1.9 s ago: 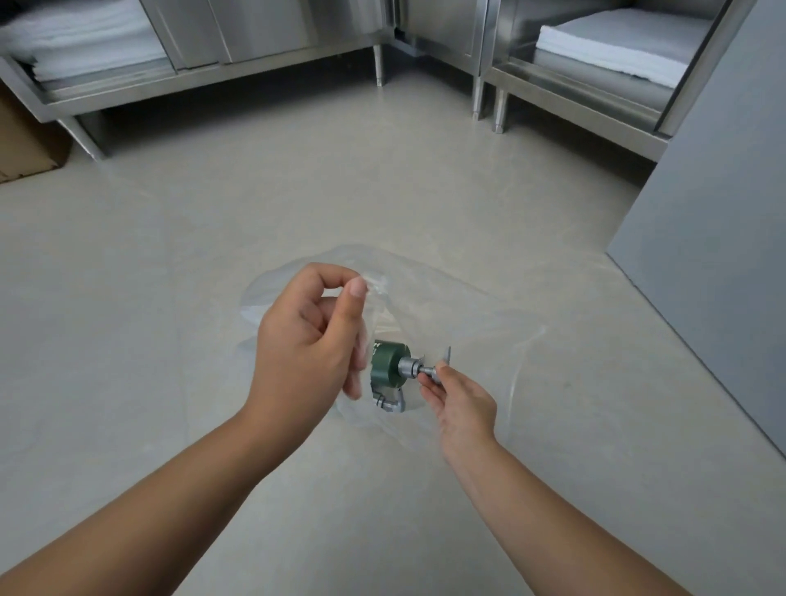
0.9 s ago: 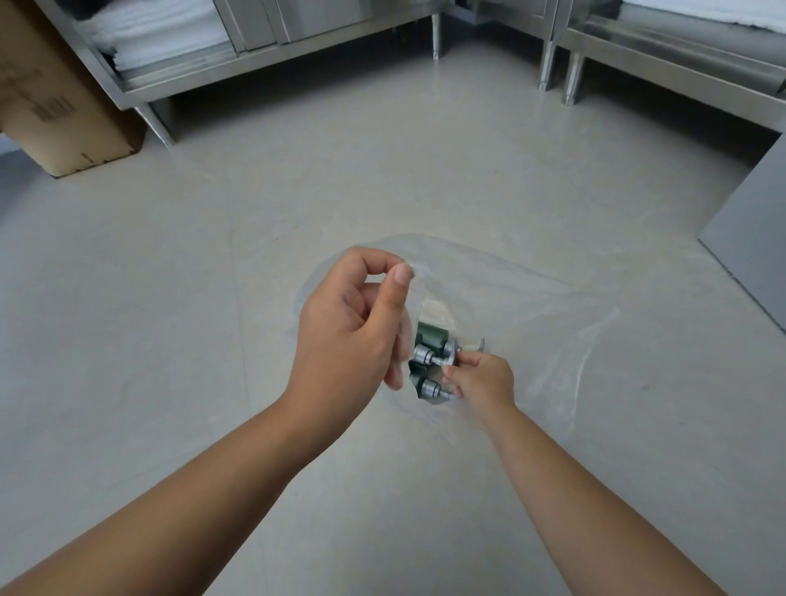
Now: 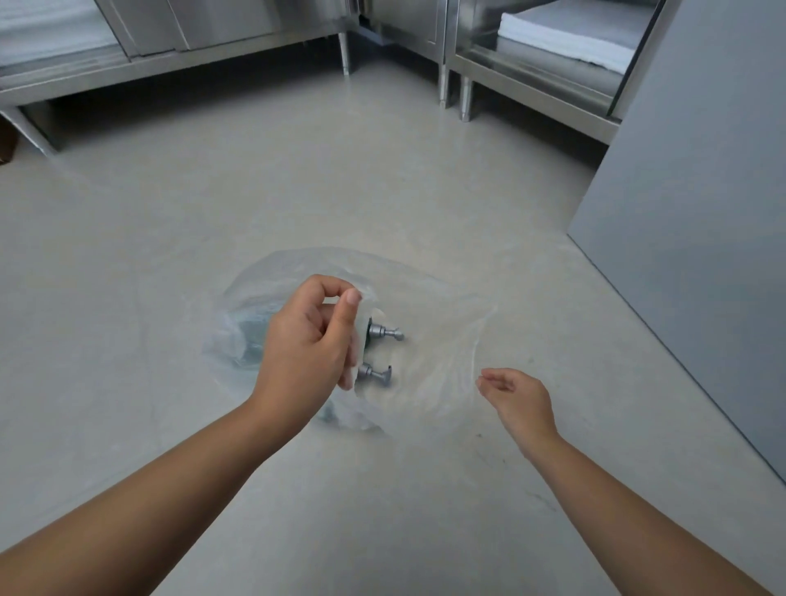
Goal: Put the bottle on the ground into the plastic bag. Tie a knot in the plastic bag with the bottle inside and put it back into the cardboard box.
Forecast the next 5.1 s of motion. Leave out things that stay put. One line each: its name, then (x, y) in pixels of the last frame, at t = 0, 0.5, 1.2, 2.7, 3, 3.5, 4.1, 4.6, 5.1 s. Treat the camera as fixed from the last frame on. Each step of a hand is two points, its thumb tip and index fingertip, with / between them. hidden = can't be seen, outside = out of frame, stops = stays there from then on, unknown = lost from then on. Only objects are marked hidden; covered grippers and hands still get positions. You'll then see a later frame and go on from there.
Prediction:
translucent plastic bag: (375, 332) (364, 340) (361, 347) (425, 423) (430, 421) (431, 436) (441, 442) (443, 438) (434, 424)
left hand: (353, 288)/(356, 305) (330, 289)/(336, 307) (304, 285)/(311, 302) (382, 238)/(411, 264) (408, 267)/(437, 267) (443, 286)/(442, 259) (437, 281)/(423, 291) (463, 358)/(444, 353) (428, 300)/(410, 302)
right hand: (479, 378)/(480, 372) (464, 392)/(476, 388) (468, 373)/(465, 371) (450, 223)/(454, 235) (462, 234)/(404, 225) (424, 292)/(435, 287) (435, 287)/(434, 293) (464, 269)/(470, 283) (472, 283)/(476, 288)

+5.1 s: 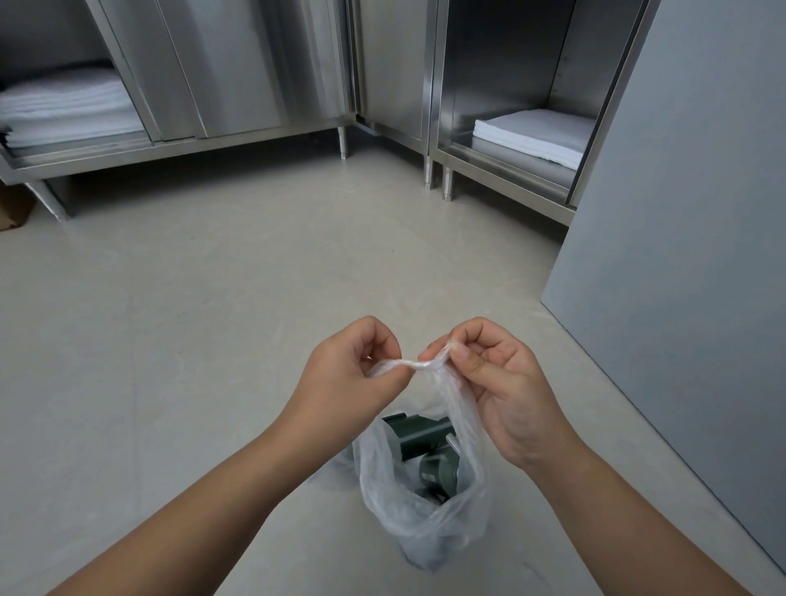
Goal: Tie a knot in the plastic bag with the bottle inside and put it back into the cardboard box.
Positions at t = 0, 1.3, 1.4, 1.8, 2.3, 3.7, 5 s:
translucent plastic bag: (418, 473) (424, 465) (422, 457) (419, 445) (421, 435) (422, 438) (434, 443)
left hand: (412, 364)/(398, 366) (401, 337)/(403, 352) (393, 333)/(398, 347) (374, 335)/(382, 344) (333, 375)/(342, 368) (361, 307)/(368, 323) (452, 328)/(453, 336)
right hand: (447, 351)/(450, 355) (459, 351)/(461, 358) (466, 349)/(469, 355) (502, 358)/(502, 360) (556, 392)/(555, 378) (579, 305)/(570, 308) (431, 347)/(438, 315)

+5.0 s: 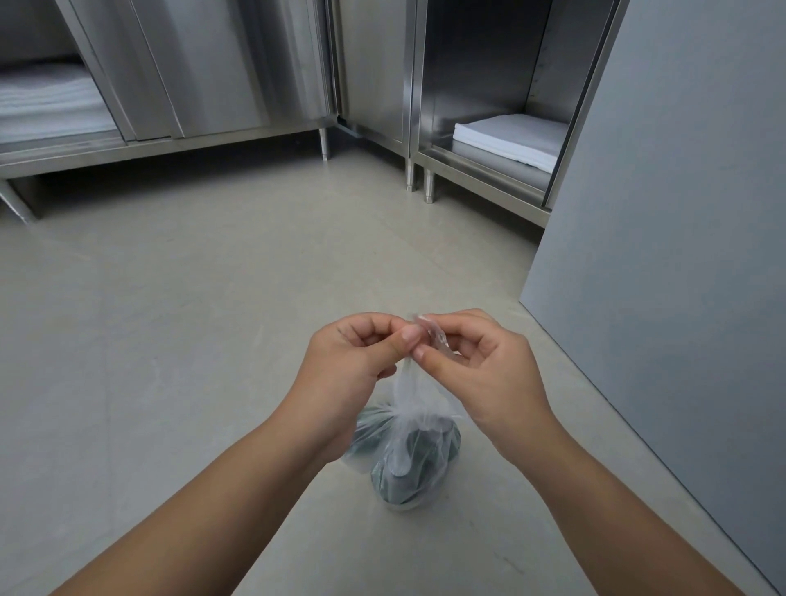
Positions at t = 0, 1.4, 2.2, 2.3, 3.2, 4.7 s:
translucent plastic bag: (408, 442) (406, 420) (417, 206) (428, 105) hidden hidden
left hand: (425, 328)/(427, 336) (387, 305)/(393, 303) (306, 184)/(303, 206) (280, 95)/(280, 136) unknown
right hand: (406, 347)/(412, 316) (428, 306)/(415, 312) (472, 147)/(457, 140) (499, 57)/(483, 38) unknown

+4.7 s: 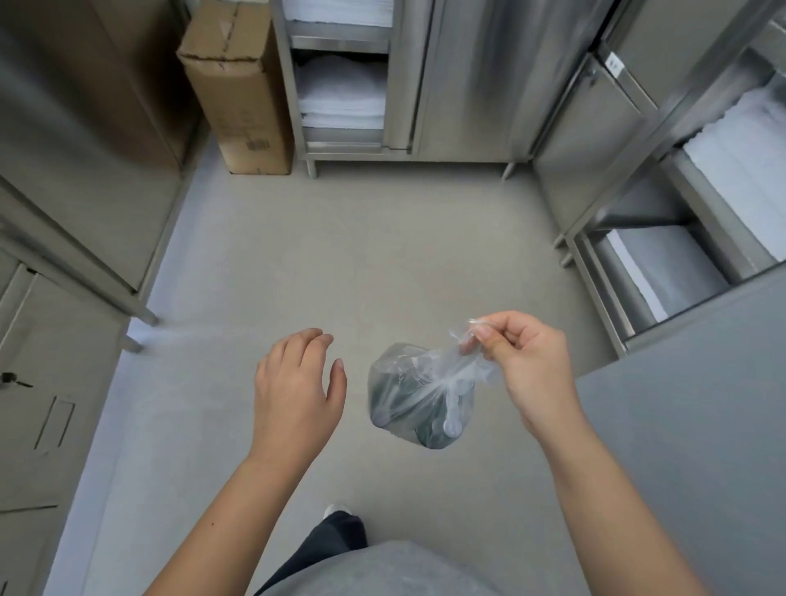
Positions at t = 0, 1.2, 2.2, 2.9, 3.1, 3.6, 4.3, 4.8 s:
translucent plastic bag: (422, 393) (263, 65) outside outside outside outside outside outside
left hand: (334, 360)/(326, 346) (211, 90)/(203, 94) outside outside outside outside outside outside
right hand: (472, 325)/(467, 335) (272, 27)/(265, 21) outside outside outside outside outside outside

